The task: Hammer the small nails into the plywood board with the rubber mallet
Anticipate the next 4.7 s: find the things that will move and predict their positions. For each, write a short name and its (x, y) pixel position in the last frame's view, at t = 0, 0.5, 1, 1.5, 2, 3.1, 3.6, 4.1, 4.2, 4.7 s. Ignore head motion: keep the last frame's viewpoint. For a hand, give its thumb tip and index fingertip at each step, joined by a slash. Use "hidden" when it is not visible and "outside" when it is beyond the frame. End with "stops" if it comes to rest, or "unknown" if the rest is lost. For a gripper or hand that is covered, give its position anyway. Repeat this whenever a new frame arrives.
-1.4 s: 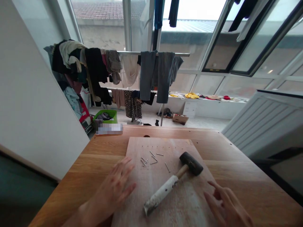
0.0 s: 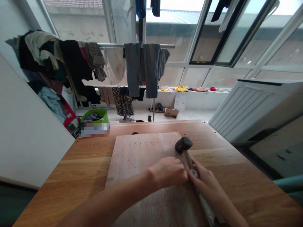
rubber mallet with white handle: (195, 175) (193, 165) (189, 164) (190, 162) (190, 165) (191, 163) (190, 164) (189, 166) (189, 165) (186, 165)
small steel nail: (163, 152) (171, 140) stops
left hand: (182, 173)/(178, 177) (170, 144)/(175, 142) (171, 140)/(173, 139) (171, 142)/(173, 136) (172, 141)/(172, 135) (173, 174)/(174, 170) (176, 171)/(179, 172) (164, 141)/(166, 141) stops
right hand: (186, 168)/(184, 160) (183, 150)/(184, 153) (180, 150)/(181, 150) (184, 147)/(181, 146) (182, 149)/(183, 156) (184, 149)/(184, 155) (183, 149)/(184, 157) (182, 150)/(182, 156) (181, 150)/(181, 156) (178, 152)/(178, 157)

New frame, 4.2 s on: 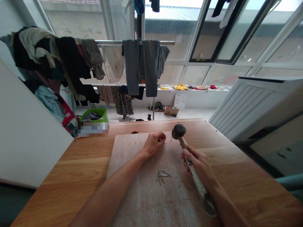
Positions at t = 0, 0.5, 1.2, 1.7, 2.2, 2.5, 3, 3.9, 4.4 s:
rubber mallet with white handle: (190, 165) (186, 165) (183, 167) (187, 164) (189, 165) (189, 159) (181, 155) (177, 164) (177, 166)
left hand: (163, 141)/(166, 140) (164, 141)/(165, 141) (163, 141)/(166, 136) (166, 159)/(167, 153) (167, 178)/(164, 176) (163, 159)/(172, 157) (156, 137)/(157, 135) (157, 142)/(159, 136) (155, 143)/(159, 136)
right hand: (182, 149)/(182, 155) (179, 152)/(179, 156) (175, 153)/(176, 159) (180, 150)/(180, 154) (181, 150)/(181, 154) (180, 142)/(180, 150) (174, 142)/(173, 144) (170, 150)/(170, 157) (168, 151)/(170, 158)

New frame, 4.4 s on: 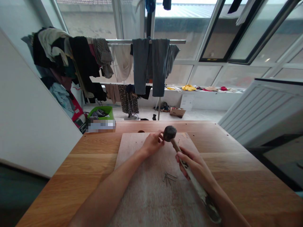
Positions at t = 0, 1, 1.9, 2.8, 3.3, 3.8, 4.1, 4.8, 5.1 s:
rubber mallet with white handle: (186, 168) (190, 164) (184, 166) (180, 170) (180, 168) (187, 164) stops
left hand: (162, 142)/(166, 136) (155, 143)/(158, 144) (159, 141)/(159, 141) (158, 142)/(161, 143) (160, 142)/(160, 140) (170, 183)/(170, 177) (170, 184)/(168, 178) (154, 146)/(156, 147) (148, 141)/(151, 143)
right hand: (177, 152)/(178, 159) (183, 149)/(179, 152) (176, 151)/(175, 158) (170, 153)/(171, 162) (172, 153)/(171, 161) (182, 148)/(180, 153) (182, 148)/(177, 148) (182, 148)/(177, 147) (181, 148)/(176, 145)

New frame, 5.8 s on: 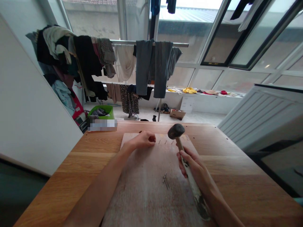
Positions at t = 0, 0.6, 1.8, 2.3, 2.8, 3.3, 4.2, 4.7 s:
rubber mallet with white handle: (186, 166) (171, 165) (179, 164) (179, 165) (178, 165) (177, 166) (167, 165) (165, 169)
left hand: (153, 144)/(154, 144) (153, 144)/(154, 143) (161, 169)/(166, 167) (167, 186)/(162, 188) (145, 152)/(147, 154) (142, 142)/(146, 144) (148, 143)/(150, 137) (148, 143)/(150, 138)
right hand: (180, 150)/(178, 155) (164, 151)/(165, 158) (173, 149)/(173, 154) (173, 149)/(173, 156) (172, 149)/(172, 156) (171, 150)/(170, 156) (159, 150)/(159, 155) (157, 154)/(158, 161)

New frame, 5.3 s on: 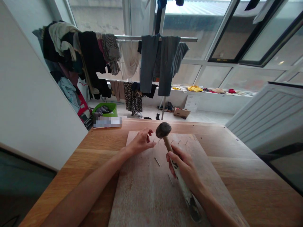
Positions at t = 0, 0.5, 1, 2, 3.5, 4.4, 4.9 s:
rubber mallet with white handle: (175, 166) (177, 165) (177, 165) (170, 168) (173, 167) (182, 162) (179, 163)
small steel nail: (157, 162) (151, 149) (146, 139) (149, 140) stops
small steel nail: (170, 180) (170, 180) (170, 180) hidden hidden hidden (143, 139)
left hand: (154, 142)/(154, 135) (151, 162)/(152, 162) (144, 141)/(147, 143) (149, 141)/(148, 141) (108, 126)/(110, 116) (173, 193)/(168, 192) (142, 140)/(143, 139)
right hand: (168, 152)/(167, 157) (171, 150)/(168, 153) (170, 150)/(168, 154) (163, 153)/(163, 161) (165, 152)/(165, 158) (177, 147)/(176, 152) (175, 148)/(171, 151)

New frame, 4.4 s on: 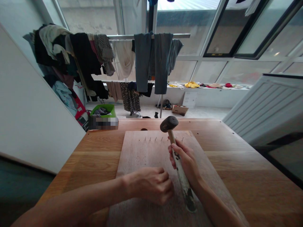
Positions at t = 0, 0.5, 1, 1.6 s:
rubber mallet with white handle: (177, 159) (174, 160) (166, 163) (153, 165)
left hand: (170, 190)/(165, 189) (139, 139)/(139, 139) (139, 139)/(140, 139) (138, 140)/(140, 136)
right hand: (171, 144)/(171, 149) (169, 146)/(167, 148) (158, 148)/(158, 154) (144, 151)/(145, 156)

